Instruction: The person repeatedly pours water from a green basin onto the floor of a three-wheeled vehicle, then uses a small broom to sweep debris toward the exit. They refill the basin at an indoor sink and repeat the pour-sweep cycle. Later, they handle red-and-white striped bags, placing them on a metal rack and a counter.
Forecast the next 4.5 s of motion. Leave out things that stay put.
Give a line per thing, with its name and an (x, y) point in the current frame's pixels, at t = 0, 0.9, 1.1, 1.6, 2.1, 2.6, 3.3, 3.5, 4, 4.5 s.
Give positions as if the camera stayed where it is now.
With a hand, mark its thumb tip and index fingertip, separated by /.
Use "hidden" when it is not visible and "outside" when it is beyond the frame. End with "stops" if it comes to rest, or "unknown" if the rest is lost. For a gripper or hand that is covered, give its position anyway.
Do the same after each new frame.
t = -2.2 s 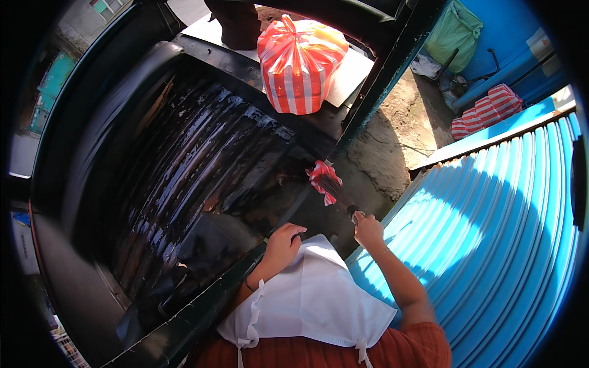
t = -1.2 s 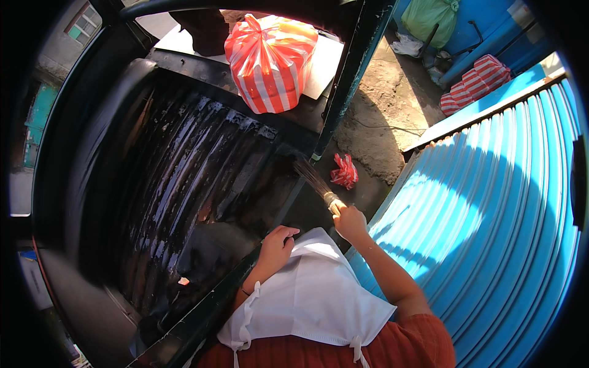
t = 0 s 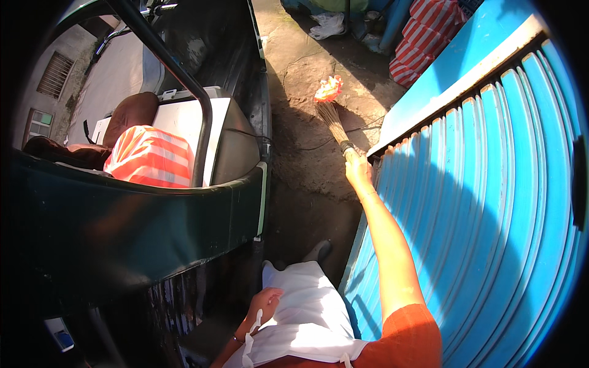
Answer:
small stick broom: (336, 129) (379, 48) (374, 42) (362, 29) (331, 21) (306, 4) outside outside (304, 1) outside
small crumpled red-and-white plastic bag: (329, 89) (342, 42) (342, 42) (340, 39) (309, 33) (302, 17) (324, 25) stops
left hand: (276, 298)/(281, 291) (300, 54)/(304, 52) (297, 38)/(299, 36) (326, 7)/(326, 7) outside outside/(307, 1) (307, 3)/(310, 3) (304, 4)/(308, 5) (298, 11)/(300, 12) (302, 5)/(305, 6)
right hand: (346, 164)/(351, 154) (391, 64)/(394, 60) (385, 51)/(387, 49) (373, 37)/(372, 37) (344, 24)/(343, 27) (316, 11)/(315, 13) (342, 1)/(343, 3) outside outside outside

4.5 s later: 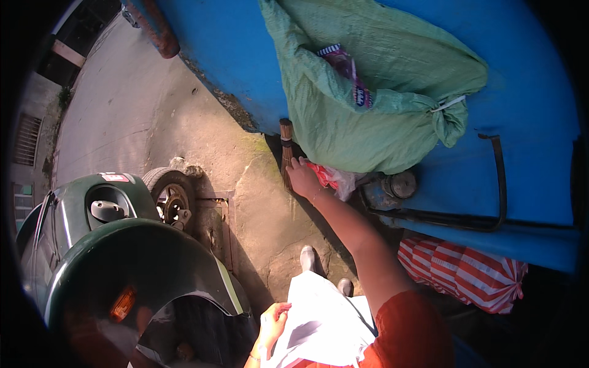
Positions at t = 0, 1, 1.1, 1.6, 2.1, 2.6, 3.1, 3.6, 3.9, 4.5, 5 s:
metal-framed glass door with signs: hidden (506, 361) (506, 361) (506, 361) (506, 361) outside outside hidden hidden hidden hidden
left hand: (284, 314)/(289, 306) (470, 352)/(472, 349) (473, 360)/(474, 358) (492, 349)/(490, 354) unknown
right hand: (295, 176)/(291, 168) (497, 321)/(496, 318) (510, 334)/(512, 332) (502, 360)/(501, 361) unknown

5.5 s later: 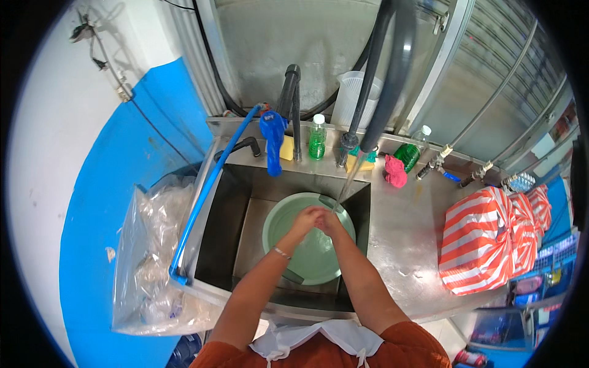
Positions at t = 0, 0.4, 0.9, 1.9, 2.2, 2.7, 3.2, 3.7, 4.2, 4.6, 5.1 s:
metal-framed glass door with signs: (520, 327) (520, 327) (520, 327) (520, 327) (520, 327) (520, 327) (520, 327) (520, 327) (550, 293) hidden hidden
green plastic basin: (308, 239) (309, 237) (303, 235) outside outside (535, 306) (539, 261) (528, 251) (534, 252) stops
left hand: (320, 211)/(323, 208) (284, 206)/(280, 197) (261, 227)/(265, 217) (404, 351)/(413, 332) (476, 348)/(484, 335) (516, 301)/(519, 289) (514, 270)/(513, 261) (512, 264)/(508, 261) (514, 264)/(510, 260) stops
right hand: (319, 207)/(314, 207) (335, 272)/(347, 267) (343, 256)/(346, 251) (463, 367)/(464, 360) outside (525, 323)/(526, 320) (533, 254)/(531, 250) (543, 246)/(545, 247) (542, 265)/(544, 263) (535, 286)/(540, 278) (528, 244)/(530, 241)

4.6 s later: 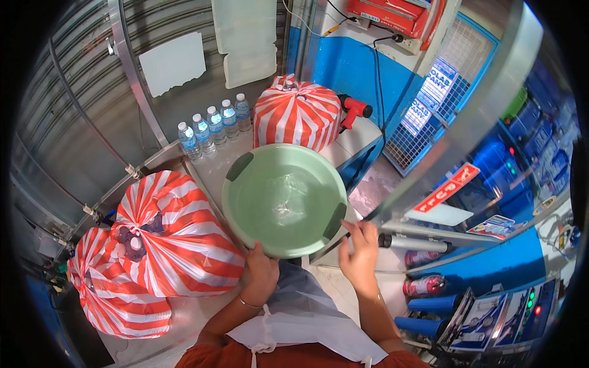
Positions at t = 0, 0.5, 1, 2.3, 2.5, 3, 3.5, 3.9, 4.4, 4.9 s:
metal-framed glass door with signs: (456, 239) (480, 303) (480, 303) hidden hidden hidden hidden hidden hidden hidden
green plastic basin: (284, 200) (284, 202) (315, 212) (438, 128) (425, 115) (385, 70) (344, 53) (314, 48) (284, 54) (238, 77)
left hand: (257, 240)/(258, 232) (262, 243)/(258, 233) (276, 244)/(272, 225) (423, 124)/(422, 122) (413, 116)/(410, 114) (381, 70)/(377, 68) (346, 55)/(340, 55) (318, 54)/(314, 56) (283, 59)/(283, 61) (247, 81)/(242, 85)
right hand: (347, 242)/(350, 222) (315, 169)/(323, 159) (360, 200)/(360, 198) (460, 135)/(459, 134) (444, 117)/(442, 116) (399, 69)/(396, 69) (351, 47)/(349, 47) (318, 42)/(316, 42) (289, 47)/(287, 47) (238, 70)/(236, 70)

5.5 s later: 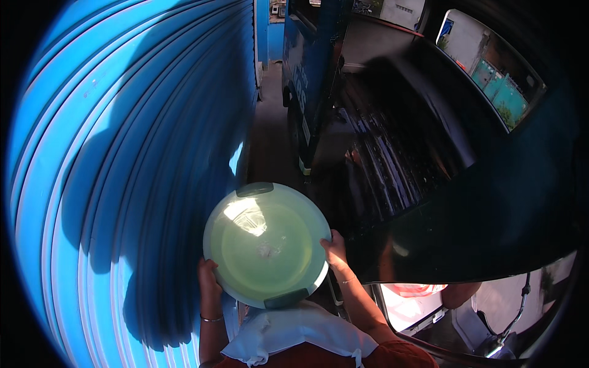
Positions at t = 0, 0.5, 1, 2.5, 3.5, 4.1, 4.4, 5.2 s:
green plastic basin: (267, 245) (315, 183) (370, 185) (387, 175) (397, 154) (397, 124) (400, 130) (378, 158)
left hand: (214, 265)/(214, 256) (274, 165)/(280, 161) (340, 160)/(343, 165) (351, 166)/(356, 169) (368, 146)/(372, 150) (375, 115)/(377, 116) (374, 120)/(375, 122) (366, 136)/(368, 138)
right hand: (321, 240)/(321, 234) (352, 213)/(355, 211) (406, 207)/(404, 209) (424, 170)/(421, 170) (425, 165)/(425, 167) (421, 137)/(420, 138) (417, 153)/(416, 156) (385, 170)/(390, 167)

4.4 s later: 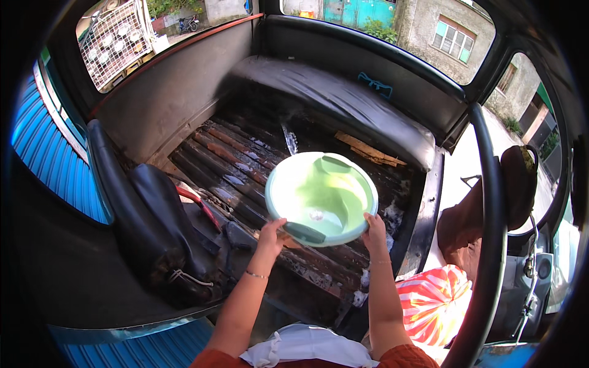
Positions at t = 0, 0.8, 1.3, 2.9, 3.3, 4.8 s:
green plastic basin: (321, 199) (320, 255) (333, 214) (328, 312) (302, 363) outside
left hand: (281, 219)/(283, 215) (290, 254)/(292, 248) (291, 304)/(298, 302) (277, 345)/(280, 346) (277, 352)/(280, 353) outside
right hand: (362, 213)/(361, 210) (338, 263)/(340, 252) (340, 245)/(343, 237) (322, 333)/(330, 327) outside/(311, 363) outside

